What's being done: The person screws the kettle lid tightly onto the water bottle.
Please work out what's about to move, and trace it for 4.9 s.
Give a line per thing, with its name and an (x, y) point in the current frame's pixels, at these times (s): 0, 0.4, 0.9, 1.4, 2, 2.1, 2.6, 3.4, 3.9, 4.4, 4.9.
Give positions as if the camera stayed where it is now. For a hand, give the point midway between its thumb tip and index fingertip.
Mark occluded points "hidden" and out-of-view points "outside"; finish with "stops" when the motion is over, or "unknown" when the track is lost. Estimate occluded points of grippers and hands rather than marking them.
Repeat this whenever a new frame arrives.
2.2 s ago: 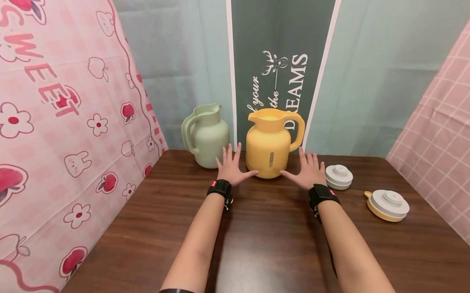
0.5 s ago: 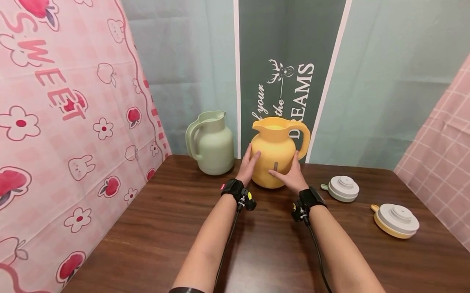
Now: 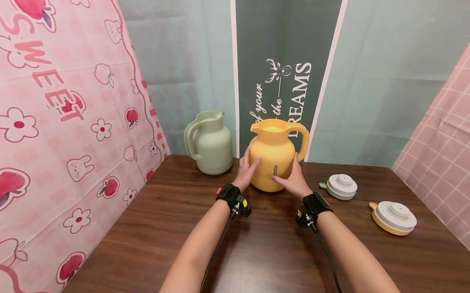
yellow thermos kettle: (272, 157) (272, 162) (272, 172) (273, 184) (274, 200) (274, 202) (274, 208) (275, 209) (273, 205) stops
left hand: (260, 152) (258, 157) (254, 168) (250, 180) (245, 199) (245, 203) (244, 210) (264, 206) (263, 201) stops
right hand: (291, 164) (294, 172) (294, 185) (298, 201) (300, 223) (300, 227) (302, 236) (320, 211) (317, 208) stops

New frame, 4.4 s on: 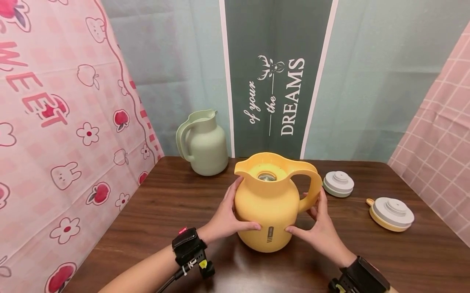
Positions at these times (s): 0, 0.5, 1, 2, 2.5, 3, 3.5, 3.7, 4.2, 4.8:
yellow and white kettle lid: (391, 214) (391, 214) (391, 214) (391, 214) (391, 211) (394, 211) (390, 191) (384, 183) (366, 163) (343, 144)
right hand: (311, 206) (313, 206) (315, 211) (406, 205) (408, 210) (408, 211) (405, 190) (398, 181) (381, 163) (349, 141)

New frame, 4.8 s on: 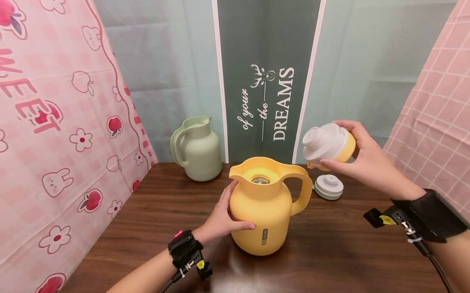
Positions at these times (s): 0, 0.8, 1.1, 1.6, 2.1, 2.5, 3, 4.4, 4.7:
yellow and white kettle lid: (330, 146) (283, 148) (270, 154) (263, 162) (259, 168) stops
right hand: (336, 144) (279, 144) (264, 156) (251, 164) (247, 171) (248, 168) (255, 166) (248, 156) (251, 160)

